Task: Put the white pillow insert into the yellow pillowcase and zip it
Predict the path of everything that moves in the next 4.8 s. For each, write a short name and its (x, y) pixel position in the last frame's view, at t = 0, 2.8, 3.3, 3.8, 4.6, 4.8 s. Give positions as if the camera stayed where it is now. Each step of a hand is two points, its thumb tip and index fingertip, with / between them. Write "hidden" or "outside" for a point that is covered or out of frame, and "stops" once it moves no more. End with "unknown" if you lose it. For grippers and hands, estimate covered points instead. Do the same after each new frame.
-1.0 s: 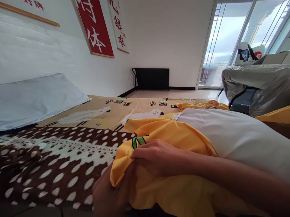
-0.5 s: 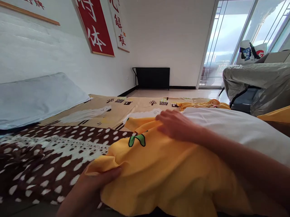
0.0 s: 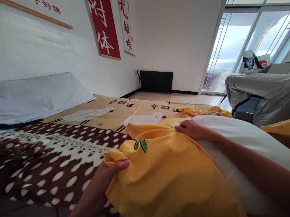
yellow pillowcase: (168, 169) (161, 135) (155, 137) (155, 129) (163, 133) (162, 135)
white pillow insert: (245, 151) (213, 138) (213, 135) (218, 132) (207, 121) (206, 118)
right hand: (174, 127)/(183, 135) (189, 128)/(196, 129) (196, 170)/(189, 166) (202, 148)/(206, 155) (195, 135)/(194, 141) (190, 133)/(196, 136)

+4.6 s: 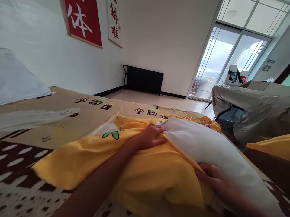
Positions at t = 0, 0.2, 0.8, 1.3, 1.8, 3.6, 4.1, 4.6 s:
yellow pillowcase: (147, 166) (146, 167) (145, 167) (139, 156) (154, 127) (168, 130) (170, 126) (171, 123)
white pillow insert: (213, 154) (212, 148) (208, 152) (202, 144) (208, 127) (216, 142) (213, 139) (210, 137)
left hand: (168, 139)/(165, 137) (168, 130)/(163, 134) (153, 127)/(154, 122) (127, 120)/(126, 115) (124, 119)/(127, 110) (138, 133)/(143, 122) unknown
right hand: (195, 172)/(193, 178) (189, 169)/(196, 173) (173, 123)/(174, 117) (182, 107)/(187, 111) (190, 127)/(190, 122) (176, 117)/(174, 117) (135, 154)/(126, 155) (150, 125)/(147, 118)

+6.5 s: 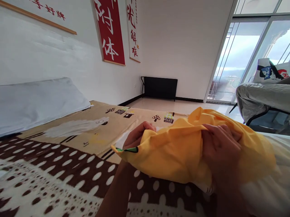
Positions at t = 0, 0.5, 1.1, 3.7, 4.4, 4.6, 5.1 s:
yellow pillowcase: (190, 148) (198, 147) (193, 140) (202, 140) (180, 140) (182, 144) (148, 141)
white pillow insert: (274, 175) (266, 176) (266, 173) (267, 171) (242, 176) (254, 179) (220, 189)
left hand: (152, 136)/(150, 138) (165, 170)/(164, 177) (148, 132)/(145, 130) (155, 142)/(148, 144) (149, 127)/(149, 124) (138, 124)/(142, 123) (97, 117)/(99, 122)
right hand: (202, 132)/(198, 131) (204, 128)/(203, 128) (184, 161)/(180, 158) (176, 139)/(174, 139) (200, 109)/(198, 108) (198, 115)/(205, 126) (215, 104)/(220, 108)

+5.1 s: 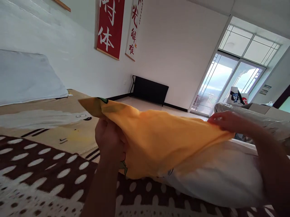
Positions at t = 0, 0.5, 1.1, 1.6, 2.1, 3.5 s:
yellow pillowcase: (159, 140) (160, 144) (161, 137) (165, 139) (148, 137) (148, 142)
white pillow insert: (220, 175) (224, 182) (217, 180) (255, 179) (207, 150) (206, 156)
left hand: (119, 112)/(115, 117) (119, 113)/(117, 119) (116, 115)/(112, 120) (112, 116)/(110, 118) (106, 113)/(105, 116) (112, 111)/(111, 119)
right hand: (211, 116)/(213, 119) (190, 130)/(190, 135) (217, 106)/(222, 113) (207, 149)/(206, 140) (204, 121)/(203, 116) (194, 144)/(182, 132)

